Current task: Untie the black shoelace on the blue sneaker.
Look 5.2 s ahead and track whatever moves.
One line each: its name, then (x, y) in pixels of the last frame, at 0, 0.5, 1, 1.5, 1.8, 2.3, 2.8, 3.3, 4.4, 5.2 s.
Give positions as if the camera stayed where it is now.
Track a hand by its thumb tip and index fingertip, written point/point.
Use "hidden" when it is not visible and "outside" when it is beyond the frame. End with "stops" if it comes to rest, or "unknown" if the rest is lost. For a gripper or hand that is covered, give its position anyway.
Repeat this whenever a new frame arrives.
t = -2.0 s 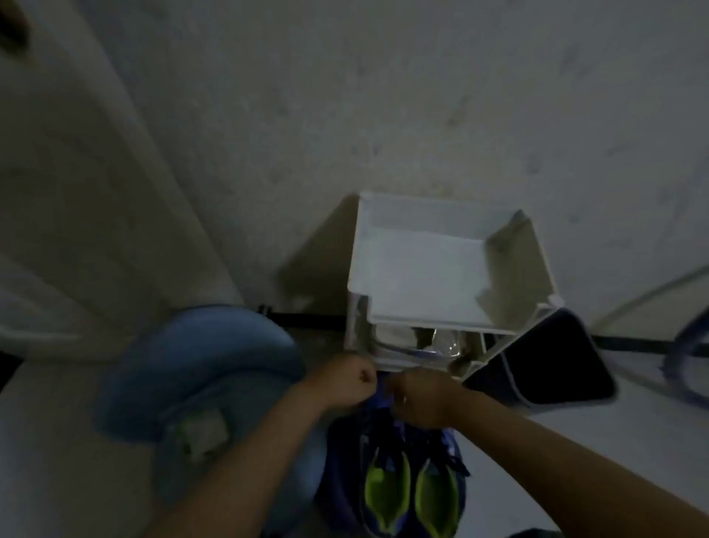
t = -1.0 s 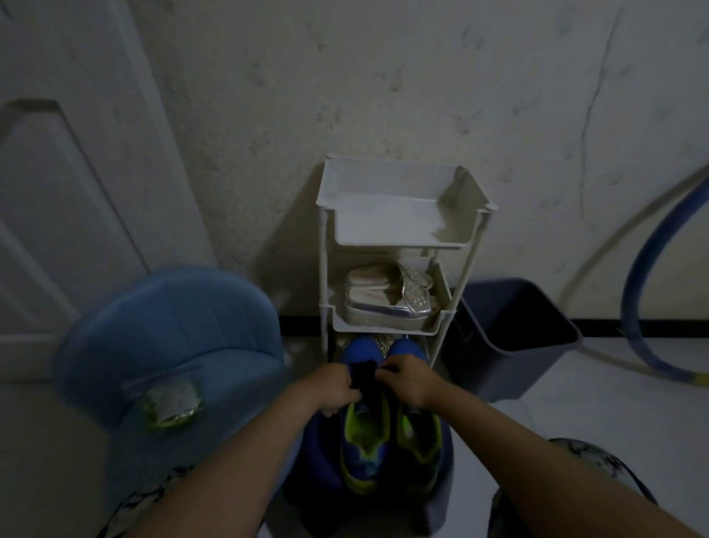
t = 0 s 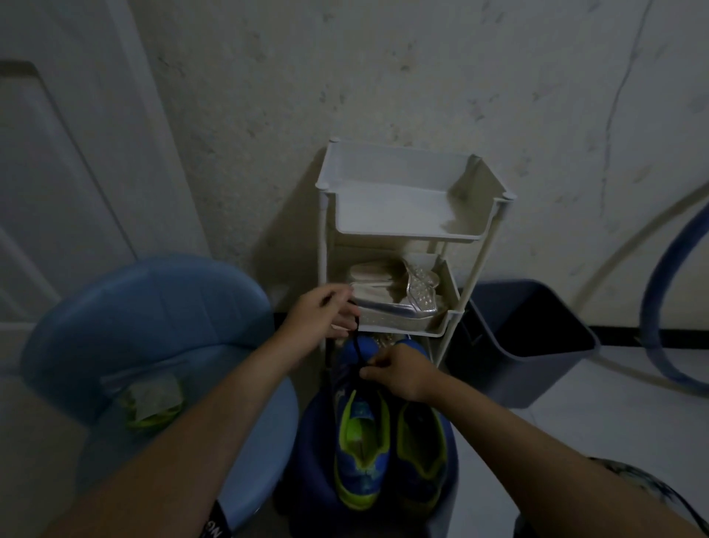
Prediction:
black shoelace: (357, 346) (373, 353) (366, 379) (367, 375) (370, 349) (349, 379) (369, 385) (364, 380) (351, 372) (339, 373)
left hand: (344, 295)/(351, 293) (368, 387)/(349, 386) (363, 372)/(362, 377) (358, 387)/(343, 388) (351, 359)/(352, 374) (297, 354)/(285, 327) (358, 393)/(367, 385) (351, 366)/(349, 365) (353, 344)/(350, 355) (335, 358)/(333, 366)
right hand: (360, 370)/(371, 384) (383, 330)/(389, 350) (370, 388)/(375, 392) (379, 375)/(378, 374) (397, 316)/(395, 344) (417, 352)/(420, 358) (377, 398)/(383, 389) (380, 397)/(370, 379) (368, 381)/(369, 378) (369, 391)/(369, 382)

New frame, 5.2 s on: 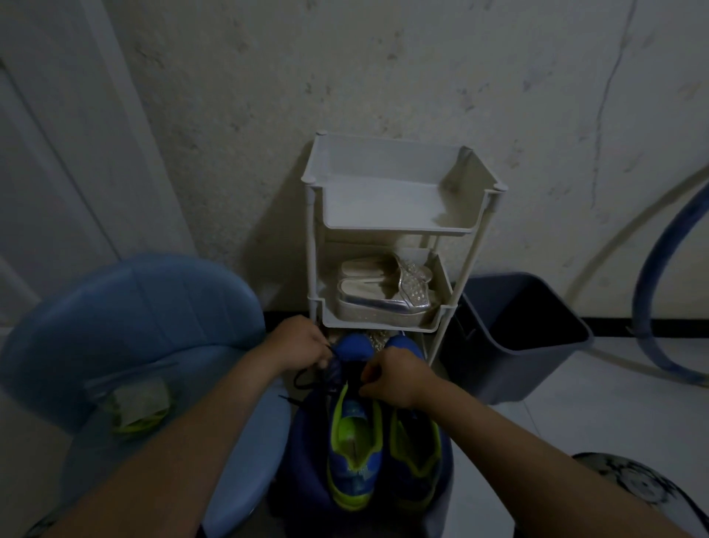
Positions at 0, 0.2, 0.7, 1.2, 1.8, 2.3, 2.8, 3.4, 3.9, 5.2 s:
black shoelace: (330, 372) (329, 378) (324, 371) (347, 383) (361, 373) (360, 378) (369, 368) (370, 364) (360, 379) (363, 379)
left hand: (326, 357)/(324, 365) (313, 363)/(315, 366) (312, 340)/(312, 345) (341, 392)/(346, 385) (353, 387)/(346, 387) (356, 392)/(348, 391) (356, 387)/(349, 389) (357, 392)/(352, 387) (357, 396)/(354, 387) (359, 374)/(362, 374)
right hand: (361, 389)/(362, 380) (360, 387)/(359, 382) (363, 388)/(360, 385) (346, 395)/(347, 386) (371, 376)/(355, 352) (364, 381)/(355, 377) (387, 356)/(372, 346) (388, 336)/(381, 336) (365, 371)/(364, 376) (367, 377)/(391, 388)

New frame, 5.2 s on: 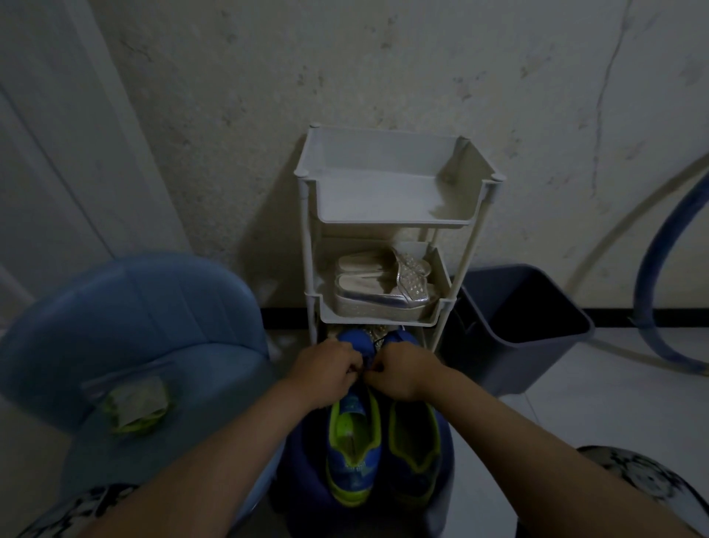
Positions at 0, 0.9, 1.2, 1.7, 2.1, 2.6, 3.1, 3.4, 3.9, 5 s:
black shoelace: (361, 375) (344, 367) (345, 363) (348, 355) (348, 361) (349, 366) (355, 361) (359, 368) (342, 367) (346, 377)
left hand: (357, 370)/(361, 369) (327, 356)/(339, 358) (329, 345)/(348, 335) (336, 330)/(341, 340) (337, 328)/(359, 317) (346, 353)/(344, 360) (356, 355)/(367, 342) (366, 361)/(360, 364) (325, 336)/(323, 329) (342, 392)/(335, 381)
right hand: (366, 373)/(390, 383) (360, 382)/(357, 373) (359, 374)/(356, 372) (359, 372)/(360, 367) (360, 373)/(363, 371) (357, 377)/(358, 369) (360, 374)/(362, 371) (359, 374)/(366, 377) (360, 376)/(360, 372) (346, 378)/(349, 376)

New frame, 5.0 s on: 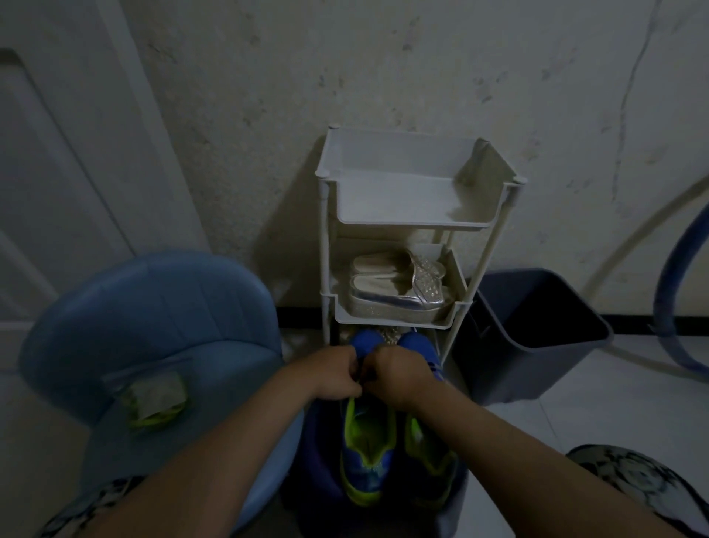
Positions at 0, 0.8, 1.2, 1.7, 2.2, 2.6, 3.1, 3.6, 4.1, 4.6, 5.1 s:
black shoelace: (361, 377) (375, 369) (375, 364) (371, 356) (380, 349) (375, 334) (382, 342) (388, 339) (389, 338) (373, 373) (375, 370)
left hand: (358, 392)/(351, 382) (369, 374)/(370, 380) (368, 378)/(364, 377) (370, 348)/(367, 355) (370, 368)/(367, 371) (374, 317)/(371, 329) (365, 364)/(373, 364) (376, 355)/(374, 362) (369, 370)/(371, 354) (357, 380)/(373, 378) (365, 370)/(365, 371)
right hand: (361, 379)/(364, 377) (383, 379)/(369, 359) (381, 342)/(379, 347) (372, 351)/(363, 348) (394, 320)/(390, 332) (379, 345)/(379, 347) (382, 330)/(387, 346) (395, 323)/(395, 340) (398, 329)/(401, 339) (386, 379)/(381, 379) (371, 389)/(376, 380)

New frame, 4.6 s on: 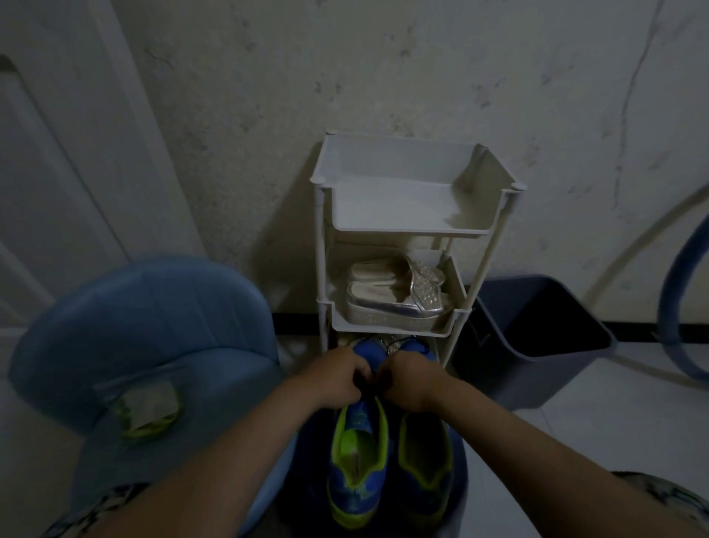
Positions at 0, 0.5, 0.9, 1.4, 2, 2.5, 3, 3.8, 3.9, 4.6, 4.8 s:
black shoelace: (370, 383) (372, 380) (364, 382) (361, 375) (355, 360) (364, 382) (355, 376) (350, 373) (359, 376) (333, 380) (350, 379)
left hand: (354, 390)/(370, 388) (362, 380)/(362, 381) (349, 371)/(362, 368) (355, 357)/(364, 359) (335, 329)/(341, 342) (364, 368)/(365, 372) (343, 350)/(363, 326) (336, 339)/(347, 324) (354, 366)/(371, 355) (309, 340)/(304, 353) (339, 372)/(347, 371)
right hand: (383, 389)/(378, 389) (367, 400)/(373, 390) (378, 398)/(372, 380) (370, 381)/(371, 378) (371, 384)/(373, 378) (370, 382)/(371, 382) (370, 382)/(372, 379) (368, 382)/(370, 376) (367, 383)/(370, 378) (369, 383)/(366, 383) (366, 390)/(367, 393)

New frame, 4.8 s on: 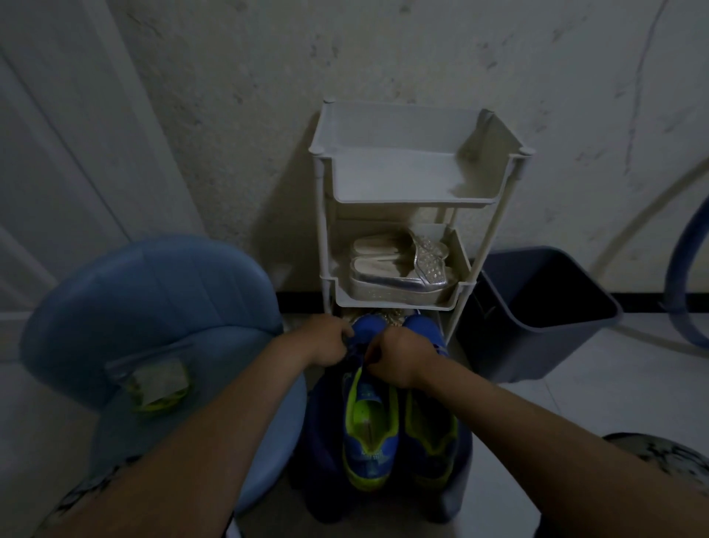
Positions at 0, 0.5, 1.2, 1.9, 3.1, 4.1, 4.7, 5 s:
black shoelace: (354, 353) (366, 356) (369, 356) (369, 347) (380, 313) (380, 338) (374, 345) (378, 352)
left hand: (344, 346)/(351, 346) (361, 372)/(364, 360) (365, 358)/(364, 363) (367, 343)/(363, 348) (370, 321)/(359, 336) (373, 345)/(371, 347) (367, 358)/(364, 358) (367, 366)/(367, 359)
right hand: (371, 363)/(373, 366) (369, 351)/(371, 353) (374, 353)/(371, 353) (374, 349)/(389, 354) (375, 334)/(372, 336) (394, 327)/(413, 314) (378, 326)/(377, 330) (392, 335)/(399, 337)

